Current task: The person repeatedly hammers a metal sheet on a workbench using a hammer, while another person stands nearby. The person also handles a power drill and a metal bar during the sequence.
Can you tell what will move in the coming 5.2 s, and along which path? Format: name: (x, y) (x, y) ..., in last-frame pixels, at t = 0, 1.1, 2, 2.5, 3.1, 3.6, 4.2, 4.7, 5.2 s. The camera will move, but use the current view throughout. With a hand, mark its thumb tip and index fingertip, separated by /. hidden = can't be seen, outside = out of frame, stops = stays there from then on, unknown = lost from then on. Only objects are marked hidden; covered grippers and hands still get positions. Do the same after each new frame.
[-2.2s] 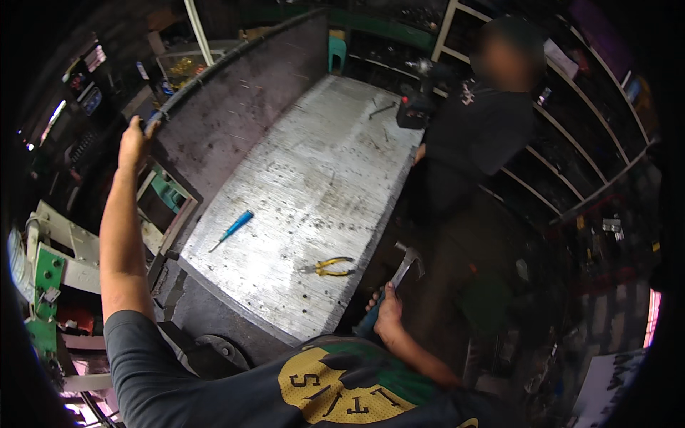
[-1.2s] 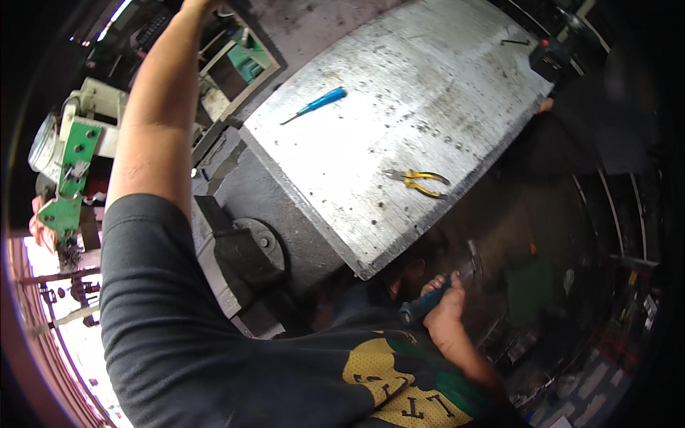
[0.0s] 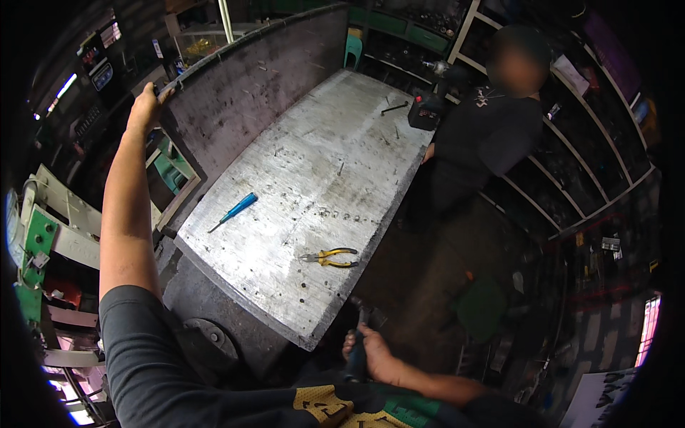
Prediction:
claw hammer with blue handle: (361, 334) (403, 297) (407, 282) (420, 240) (366, 204) (366, 203) (365, 200) (247, 325) (240, 331)
left hand: (169, 89)/(151, 85) (166, 94)/(150, 90) (171, 88)/(152, 88) (171, 91)/(151, 90) (150, 115)/(137, 109) (151, 112)/(137, 106) (162, 101)/(143, 101) (173, 88)/(152, 86) (173, 89)/(156, 83)
right hand: (359, 321)/(354, 332) (402, 286)/(396, 296) (407, 270)/(403, 278) (414, 248)/(419, 243) (374, 212)/(369, 198) (371, 211)/(367, 198) (370, 208)/(358, 193) (247, 331)/(235, 311) (236, 335)/(226, 315)

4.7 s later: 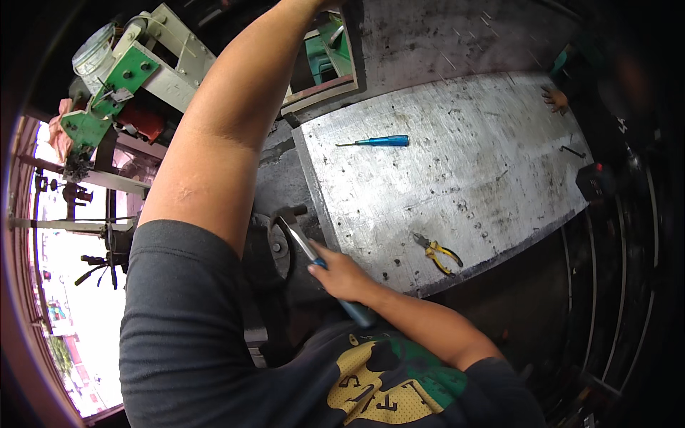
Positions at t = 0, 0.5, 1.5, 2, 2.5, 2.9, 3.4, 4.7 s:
claw hammer with blue handle: (318, 261) (305, 256) (306, 277) (320, 281) (329, 281) (317, 289) (389, 311) (454, 348)
right hand: (314, 267)/(315, 239) (299, 258)/(302, 233) (305, 280)/(306, 260) (316, 290)/(319, 272) (315, 288)/(318, 273) (315, 294)/(317, 283) (384, 319)/(390, 289) (457, 358)/(455, 352)

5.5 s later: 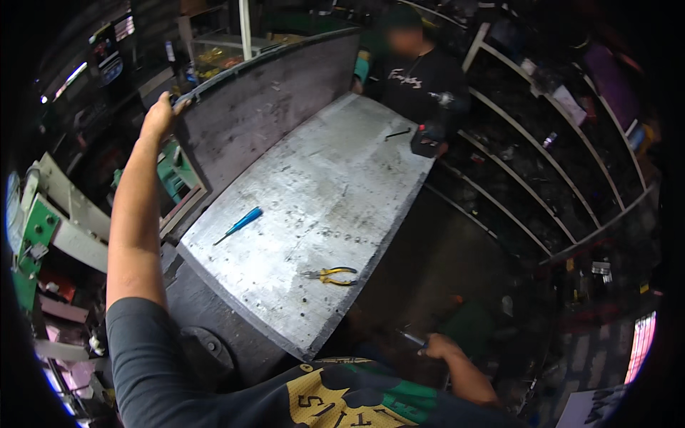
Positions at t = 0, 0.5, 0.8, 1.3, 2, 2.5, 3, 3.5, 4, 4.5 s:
claw hammer with blue handle: (427, 345) (408, 324) (395, 321) hidden hidden hidden (394, 267) (420, 279) (399, 272) (395, 267)
left hand: (187, 101)/(166, 94) (190, 97)/(168, 91) (190, 98)/(170, 92) (187, 99)/(169, 95) (189, 99)/(172, 96) (187, 99)/(171, 98) (171, 105)/(154, 97) (157, 104)/(144, 98) (168, 101)/(152, 93) (177, 102)/(159, 96)
right hand: (422, 352)/(428, 345) (406, 315)/(400, 320) (392, 311)/(385, 316) (421, 356)/(418, 361) (411, 364)/(409, 367) (417, 362)/(420, 361) (393, 270)/(394, 253) (432, 260)/(427, 262) (408, 254)/(404, 258) (403, 250)/(398, 256)

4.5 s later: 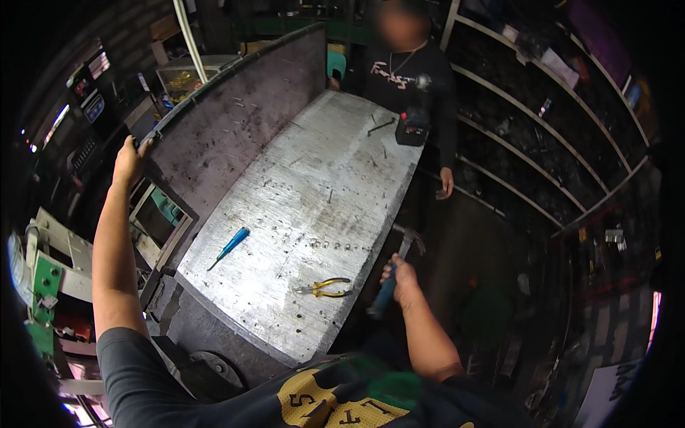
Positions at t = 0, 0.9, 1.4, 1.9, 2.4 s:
claw hammer with blue handle: (394, 271) (412, 272) (393, 268) (356, 223) (345, 229)
left hand: (148, 141)/(131, 137) (151, 139)/(136, 140) (151, 139)/(135, 142) (152, 140)/(137, 142) (139, 155)/(122, 150)
right hand: (399, 253)/(394, 260) (418, 255)/(413, 259) (386, 257)/(385, 266) (352, 228)/(356, 219) (412, 148)/(419, 137)

